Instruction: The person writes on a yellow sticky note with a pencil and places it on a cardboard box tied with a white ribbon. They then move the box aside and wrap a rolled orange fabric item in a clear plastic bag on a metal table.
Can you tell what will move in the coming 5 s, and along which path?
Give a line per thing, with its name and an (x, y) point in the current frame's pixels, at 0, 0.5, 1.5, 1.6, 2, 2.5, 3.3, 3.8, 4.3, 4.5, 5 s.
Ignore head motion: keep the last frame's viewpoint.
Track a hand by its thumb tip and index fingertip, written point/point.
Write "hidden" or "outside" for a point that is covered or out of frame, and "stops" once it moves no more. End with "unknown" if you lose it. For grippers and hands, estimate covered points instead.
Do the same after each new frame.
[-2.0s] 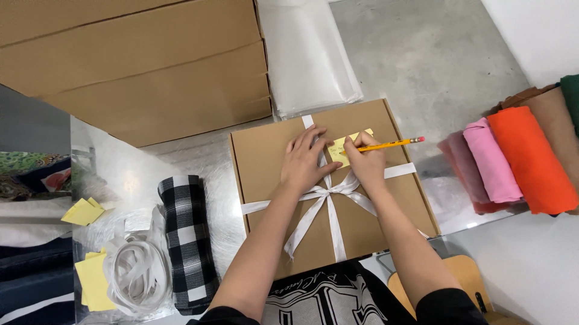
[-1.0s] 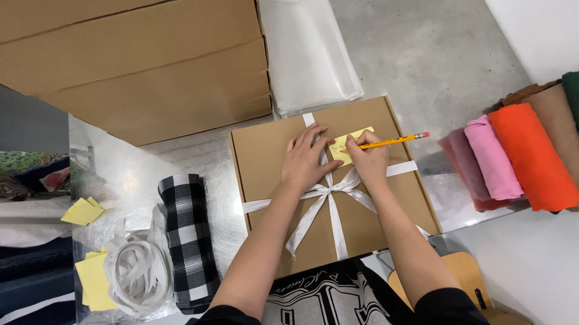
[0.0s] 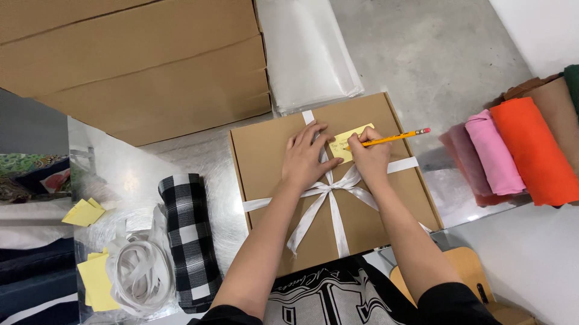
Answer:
yellow pencil: (392, 138) (392, 138) (393, 140) (393, 140) (393, 139) (395, 137) (399, 135) (402, 134) (401, 134) (401, 133) (417, 135)
right hand: (354, 136)/(359, 147) (356, 135)/(358, 147) (358, 135)/(360, 148) (359, 134)/(360, 147) (361, 135)/(362, 146) (360, 132)/(361, 146) (363, 133)/(365, 144) (365, 132)/(367, 144) (368, 133)/(370, 142) (367, 133)/(369, 143) (376, 129)/(380, 137)

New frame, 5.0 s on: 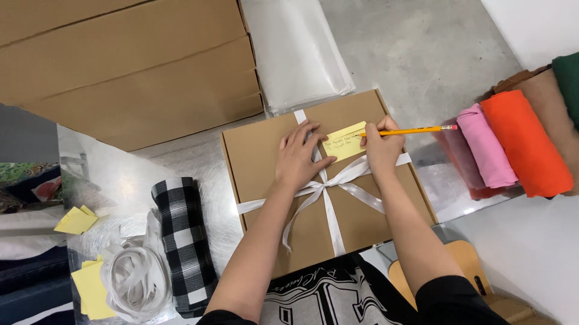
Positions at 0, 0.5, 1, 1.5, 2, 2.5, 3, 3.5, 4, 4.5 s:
yellow pencil: (409, 132) (397, 129) (398, 128) (398, 129) (400, 131) (401, 132) (402, 132) (403, 132) (416, 131) (390, 131)
right hand: (368, 127)/(372, 135) (362, 129)/(365, 138) (365, 129)/(367, 138) (367, 128)/(368, 136) (368, 128)/(369, 137) (370, 128)/(371, 137) (372, 129)/(374, 138) (373, 129)/(375, 137) (379, 124)/(382, 133) (371, 112)/(368, 108)

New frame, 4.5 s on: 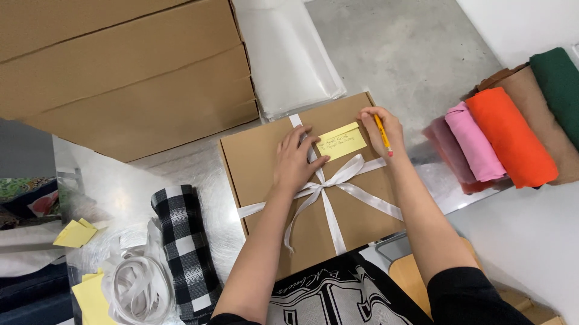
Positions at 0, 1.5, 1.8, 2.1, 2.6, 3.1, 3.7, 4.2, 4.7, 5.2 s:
yellow pencil: (382, 132) (366, 130) (365, 133) (355, 131) (349, 136) (319, 131) (138, 162) (150, 159) (145, 154) (143, 156)
yellow sticky note with writing: (341, 142) (336, 134) (336, 135) (332, 136) stops
left hand: (327, 158)/(317, 141) (323, 160)/(307, 162) (316, 156)/(311, 162) (319, 156)/(312, 158) (315, 158)/(308, 137) (316, 158)/(302, 129) (134, 158)/(143, 164) (145, 155)/(156, 160) (155, 160)/(142, 158) (229, 177)/(238, 182)
right hand: (363, 114)/(360, 111) (352, 125)/(351, 111) (352, 126)/(350, 114) (343, 125)/(339, 113) (339, 124)/(334, 115) (326, 126)/(319, 107) (215, 161)/(203, 128) (222, 158)/(217, 144) (221, 153)/(217, 142) (419, 153)/(415, 147)

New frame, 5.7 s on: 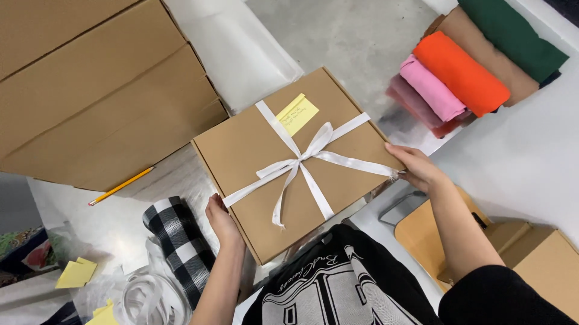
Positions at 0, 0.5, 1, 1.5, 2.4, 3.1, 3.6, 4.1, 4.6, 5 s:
cardboard box tied with white ribbon: (299, 160) (311, 141) (355, 28) outside outside outside stops
clear plastic bag: hidden hidden hidden hidden hidden (253, 41) (247, 46) (313, 90) (316, 103) (321, 151)
left hand: (212, 197)/(216, 194) (236, 176)/(225, 177) (296, 89)/(290, 83) (358, 6)/(327, 21) outside (295, 91)/(290, 91) (291, 132)/(286, 134) (286, 120)/(280, 122) (314, 133)/(302, 134) (304, 171)/(302, 173)
right hand: (378, 142)/(381, 147) (420, 137)/(407, 134) (508, 14)/(488, 8) outside outside (302, 67)/(297, 66) (289, 63)/(290, 67) (374, 63)/(371, 67) (341, 143)/(330, 132) (351, 139)/(348, 140)

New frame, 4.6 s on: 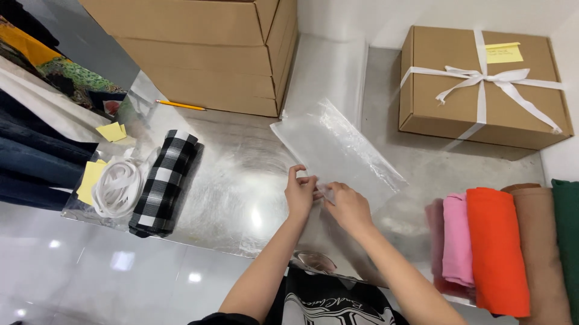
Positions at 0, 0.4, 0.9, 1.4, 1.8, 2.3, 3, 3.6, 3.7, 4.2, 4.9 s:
clear plastic bag: (338, 158) (308, 196) (350, 184) (352, 154) (350, 157) (325, 192) (312, 201) (316, 195) (314, 201) (308, 216) (340, 184)
left hand: (314, 178)/(306, 170) (285, 198)/(286, 200) (331, 131)/(324, 124) (323, 145)/(326, 123) (299, 181)/(301, 168) (260, 247)/(255, 233) (246, 249)/(240, 231) (284, 252)/(287, 235) (285, 250)/(291, 232) (276, 255)/(283, 225) (296, 253)/(311, 236)
right hand: (326, 204)/(328, 188) (329, 206)/(329, 206) (383, 248)/(387, 247) (358, 237)/(363, 225) (357, 234)/(359, 228) (285, 262)/(286, 257) (362, 275)/(375, 262) (342, 290)/(349, 265) (314, 295)/(308, 275) (298, 222)/(318, 193) (321, 152)/(335, 117)

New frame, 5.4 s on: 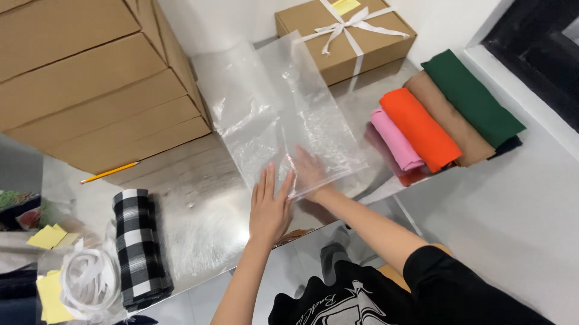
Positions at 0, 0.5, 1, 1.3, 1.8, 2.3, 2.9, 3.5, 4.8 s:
clear plastic bag: (288, 122) (292, 145) (286, 146) (286, 146) (286, 146) (286, 146) (281, 144) (288, 149) (306, 177)
rolled orange fabric: (420, 129) (420, 129) (412, 126) (370, 139) (301, 202) (298, 214) (342, 200) (351, 215) (306, 172)
left hand: (290, 196)/(292, 171) (285, 212)/(278, 189) (289, 217)/(280, 193) (315, 182)/(312, 171) (309, 190)/(285, 187) (305, 201)/(292, 193) (300, 217)/(296, 199) (269, 203)/(279, 180) (270, 233)/(255, 232)
right hand: (290, 183)/(284, 156) (412, 139)/(419, 128) (406, 142)/(428, 110) (361, 159)/(382, 122) (296, 214)/(309, 192) (326, 167)/(285, 187) (332, 186)/(362, 155) (336, 205)/(326, 176) (309, 201)/(302, 180)

